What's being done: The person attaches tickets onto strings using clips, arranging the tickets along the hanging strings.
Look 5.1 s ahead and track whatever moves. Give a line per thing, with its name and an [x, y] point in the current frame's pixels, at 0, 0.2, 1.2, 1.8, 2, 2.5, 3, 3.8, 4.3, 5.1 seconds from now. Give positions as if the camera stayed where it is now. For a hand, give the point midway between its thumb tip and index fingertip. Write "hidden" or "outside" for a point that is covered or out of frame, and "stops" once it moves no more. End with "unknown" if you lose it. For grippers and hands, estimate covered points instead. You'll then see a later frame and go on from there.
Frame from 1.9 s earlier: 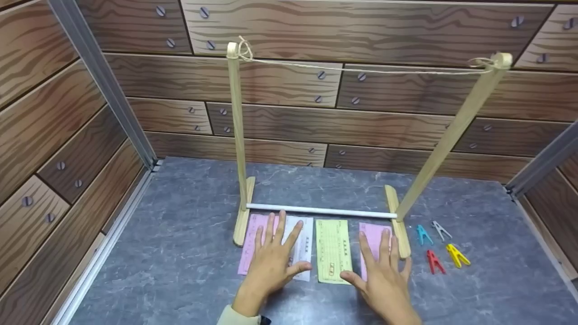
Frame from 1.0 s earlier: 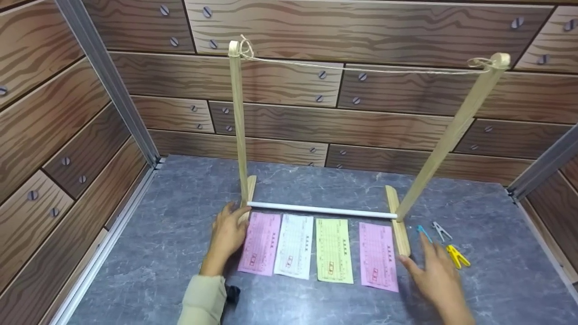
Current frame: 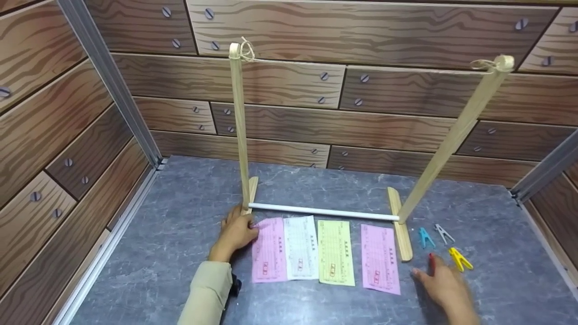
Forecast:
pink ticket: [269, 250] [267, 251] [256, 238] [249, 235] [251, 232] [249, 229] [244, 218] [242, 196] [246, 182] [252, 142]
red clip: [432, 264] [434, 262] hidden [431, 259] [432, 259] [441, 256] [440, 236] [437, 221] [441, 218] [445, 212]
left hand: [263, 233] [262, 233] [258, 214] [255, 205] [253, 204] [253, 197] [251, 191] [246, 171] [248, 154] [251, 116]

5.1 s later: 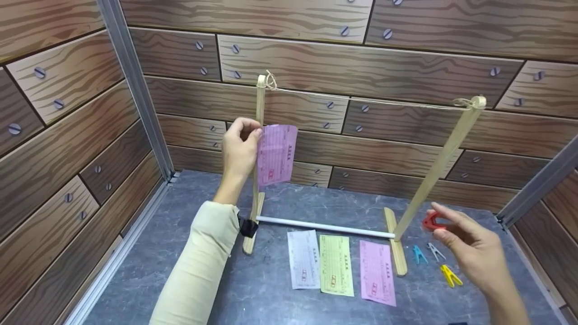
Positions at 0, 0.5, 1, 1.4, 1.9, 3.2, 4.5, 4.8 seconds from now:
pink ticket: [277, 154] [278, 139] [291, 120] stops
red clip: [433, 222] [431, 218] [424, 216] [427, 215] [430, 216] [360, 119] [290, 85] [288, 86]
left hand: [269, 135] [274, 114] [287, 95] [284, 95] [283, 92] [281, 96] stops
right hand: [438, 222] [436, 219] [430, 216] [433, 216] [435, 215] [362, 122] [296, 80] [294, 84]

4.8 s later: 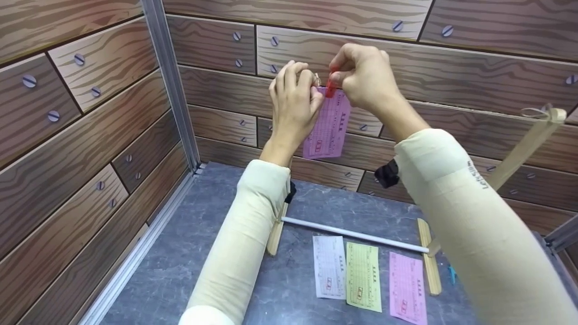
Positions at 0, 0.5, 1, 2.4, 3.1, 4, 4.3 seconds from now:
left hand: [323, 96] [321, 98] [314, 94] [302, 171] [316, 230] [321, 253] [321, 247]
right hand: [340, 84] [333, 90] [360, 89] [442, 213] [460, 262] [457, 282] [461, 282]

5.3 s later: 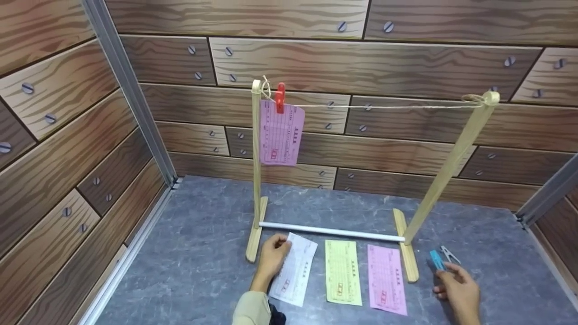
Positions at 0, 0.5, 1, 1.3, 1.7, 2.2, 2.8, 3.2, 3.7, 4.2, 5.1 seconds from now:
white ticket: [294, 269] [294, 270] [295, 270] [295, 271] [293, 266] [301, 241] [316, 208] [321, 191] [330, 158] [333, 144] [334, 140]
blue clip: [437, 261] [435, 267] [435, 271] [439, 276] [429, 264] [419, 231] [413, 206] [413, 192] [409, 172] [408, 160] [400, 117]
left hand: [298, 244] [296, 245] [297, 245] [296, 244] [295, 238] [298, 216] [308, 185] [313, 167] [321, 134] [323, 111] [324, 115]
right hand: [445, 269] [450, 268] [452, 267] [447, 265] [437, 254] [426, 229] [420, 204] [419, 190] [415, 171] [414, 162] [404, 116]

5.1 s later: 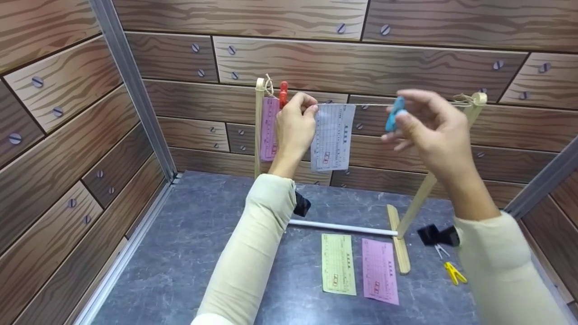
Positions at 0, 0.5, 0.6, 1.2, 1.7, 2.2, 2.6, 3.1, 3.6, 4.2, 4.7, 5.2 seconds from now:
blue clip: [395, 115] [356, 100] [346, 101] [333, 107] stops
yellow clip: [454, 274] [454, 274] [454, 274] [454, 274] [454, 274] [454, 274] [454, 274] [454, 274] [454, 274] [456, 269] [453, 264] [460, 253]
left hand: [323, 113] [323, 116] [324, 117] [324, 119] [324, 118] [319, 139] [319, 179] [323, 227] [331, 241] [329, 246] [331, 245] [338, 234]
right hand: [399, 114] [366, 94] [357, 95] [339, 106] [359, 101] [449, 137] [465, 189] [468, 256] [464, 280] [461, 285] [459, 273] [464, 256]

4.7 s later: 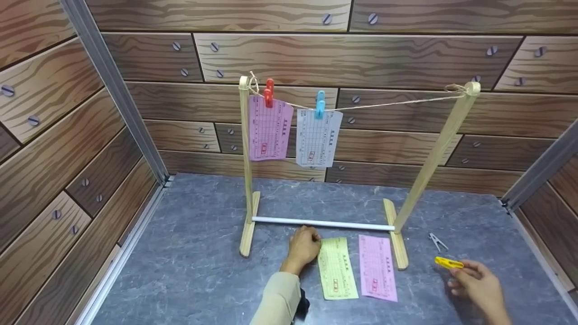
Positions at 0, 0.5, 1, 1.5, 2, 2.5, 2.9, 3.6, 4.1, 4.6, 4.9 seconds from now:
yellow-green ticket: [338, 268] [339, 263] [342, 249] [346, 240] [348, 237] [359, 227] [363, 216] [366, 171] [373, 156] [382, 148] [383, 147]
yellow clip: [449, 263] [452, 254] [456, 247] [452, 234] [448, 219] [448, 199] [443, 186] [435, 153] [432, 145] [432, 122] [426, 114]
left hand: [327, 243] [334, 232] [337, 221] [339, 214] [345, 206] [351, 197] [355, 189] [365, 145] [366, 127] [364, 115] [366, 111]
right hand: [457, 265] [461, 249] [461, 235] [455, 223] [453, 211] [453, 194] [447, 182] [437, 154] [434, 144] [433, 121] [427, 113]

